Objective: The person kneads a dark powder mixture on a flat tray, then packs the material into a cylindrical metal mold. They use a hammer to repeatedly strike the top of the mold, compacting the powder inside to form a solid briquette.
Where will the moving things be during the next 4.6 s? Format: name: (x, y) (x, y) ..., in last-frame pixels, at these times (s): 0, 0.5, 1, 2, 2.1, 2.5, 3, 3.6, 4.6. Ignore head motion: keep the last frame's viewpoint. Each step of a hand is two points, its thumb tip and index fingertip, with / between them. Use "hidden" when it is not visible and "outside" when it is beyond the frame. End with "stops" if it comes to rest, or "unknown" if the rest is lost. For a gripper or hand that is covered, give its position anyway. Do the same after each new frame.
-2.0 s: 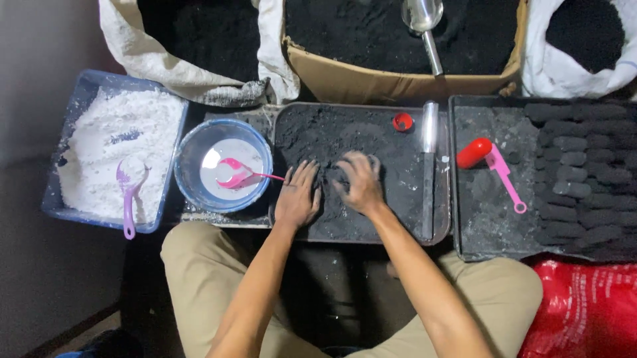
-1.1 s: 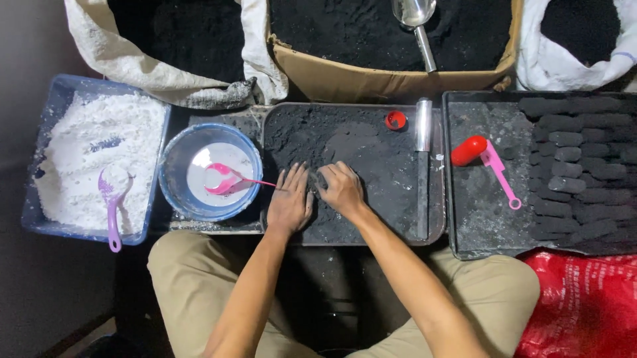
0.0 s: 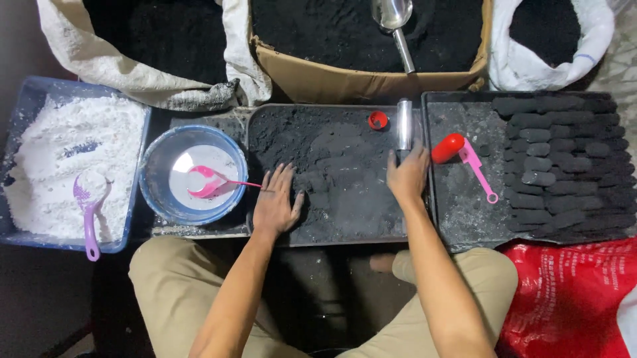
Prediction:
cylindrical metal mold: (404, 124) (400, 122) (378, 158) (327, 156) (320, 149) (320, 154) (322, 159) (323, 159) (326, 163)
long dark gray tamping rod: (404, 159) (404, 194) (407, 242) (441, 215) (425, 203) (376, 175) (344, 133) stops
left hand: (305, 195)/(295, 170) (303, 194)/(294, 171) (303, 196)/(293, 171) (331, 165)/(326, 146) (329, 161)/(324, 143) (328, 167)/(323, 152) (328, 169)/(322, 160) (327, 169)/(321, 160) (329, 176)/(326, 159)
right hand: (391, 154)/(414, 139) (395, 148)/(410, 132) (380, 188)/(389, 167) (407, 204)/(402, 186) (401, 188)/(396, 171) (360, 168)/(361, 152) (312, 202)/(329, 177) (321, 199)/(322, 183) (333, 172)/(338, 146)

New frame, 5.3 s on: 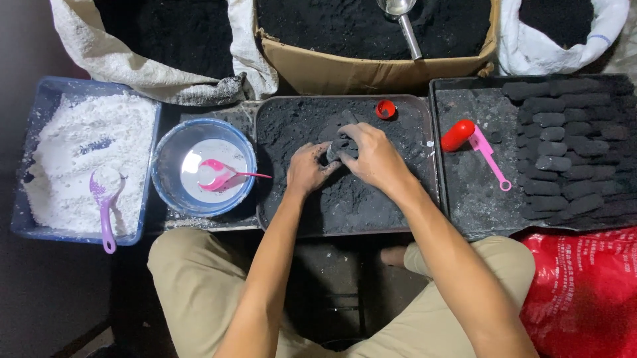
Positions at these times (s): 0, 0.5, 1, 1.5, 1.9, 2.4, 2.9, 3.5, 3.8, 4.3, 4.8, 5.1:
right hand: (341, 154)/(340, 130) (341, 154)/(339, 142) (341, 152)/(341, 140) (317, 210)/(346, 173) (326, 194)/(330, 184) (317, 203)/(329, 187) (312, 188)/(316, 186) (334, 202)/(335, 176) (340, 202)/(335, 184) (347, 149)/(348, 137) (342, 157)/(340, 136) (343, 163)/(348, 148)

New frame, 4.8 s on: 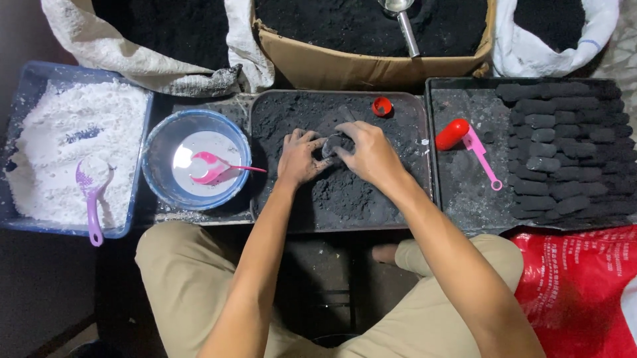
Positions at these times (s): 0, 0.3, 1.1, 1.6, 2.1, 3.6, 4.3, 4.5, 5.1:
long dark gray tamping rod: (347, 114) (347, 114) (347, 114) (347, 114) (347, 114) (379, 160) (382, 167) (375, 166) (387, 134)
right hand: (338, 151)/(336, 130) (339, 157)/(344, 142) (333, 188)/(332, 176) (348, 151)/(352, 134) (341, 151)/(339, 130) (373, 175)/(377, 164) (385, 184)/(390, 174) (376, 177)/(374, 161) (383, 118)/(380, 131)

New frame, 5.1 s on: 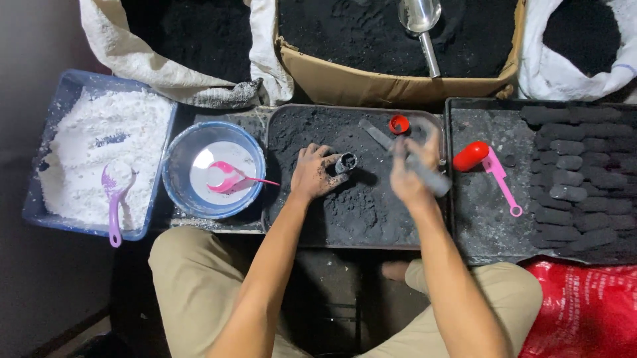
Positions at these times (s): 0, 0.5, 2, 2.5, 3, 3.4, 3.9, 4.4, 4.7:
long dark gray tamping rod: (403, 156) (460, 129) (386, 141) (393, 140) (387, 129) (393, 130) (399, 132) (381, 138) (395, 129)
left hand: (344, 175)/(340, 160) (348, 178)/(343, 159) (345, 179)/(340, 160) (360, 169)/(362, 156) (358, 164)/(357, 166) (364, 165)/(358, 167) (367, 167)/(363, 165) (358, 162)/(351, 168) (362, 164)/(356, 164)
right hand: (399, 141)/(396, 154) (475, 83)/(456, 138) (375, 115)/(366, 158) (376, 113)/(365, 158) (367, 113)/(356, 154) (374, 107)/(365, 153) (379, 112)/(370, 155) (363, 116)/(357, 159) (372, 108)/(366, 155)

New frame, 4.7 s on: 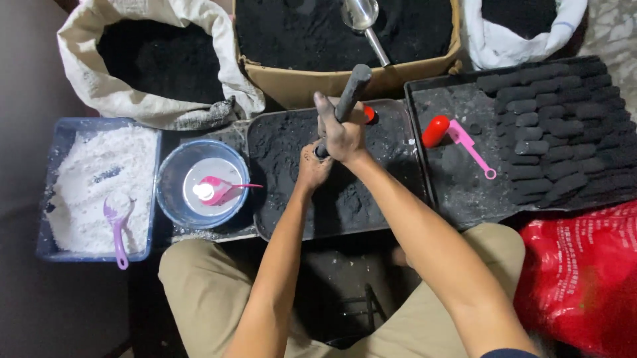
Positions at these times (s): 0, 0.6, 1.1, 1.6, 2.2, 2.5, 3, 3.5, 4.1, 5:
long dark gray tamping rod: (342, 109) (338, 111) (322, 115) (325, 118) (338, 117) (332, 135) (338, 126) (336, 109) (339, 114) (337, 123)
right hand: (316, 94)/(322, 137) (317, 96)/(320, 139) (295, 103)/(313, 138) (289, 103)/(313, 141) (306, 98)/(327, 143) (307, 118)/(325, 151) (317, 111)/(323, 146) (313, 95)/(321, 135) (318, 102)/(322, 140) (316, 106)/(324, 140)

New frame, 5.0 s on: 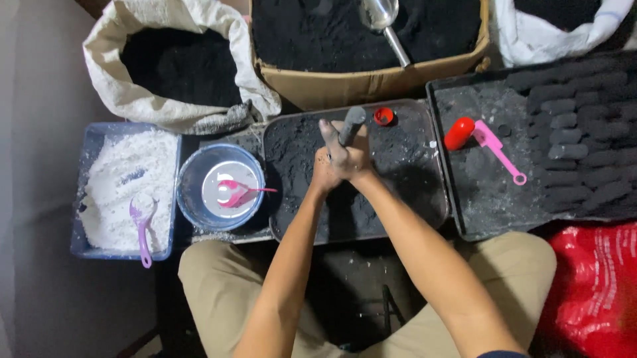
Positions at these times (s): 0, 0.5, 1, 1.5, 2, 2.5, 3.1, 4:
long dark gray tamping rod: (346, 136) (348, 130) (328, 129) (347, 141) (355, 128) (330, 117) (328, 119) (354, 124)
right hand: (324, 120)/(333, 154) (327, 116)/(330, 151) (309, 117)/(321, 150) (326, 125)/(331, 160) (334, 112)/(334, 149) (309, 105)/(317, 139) (302, 115)/(307, 138) (333, 108)/(335, 145)

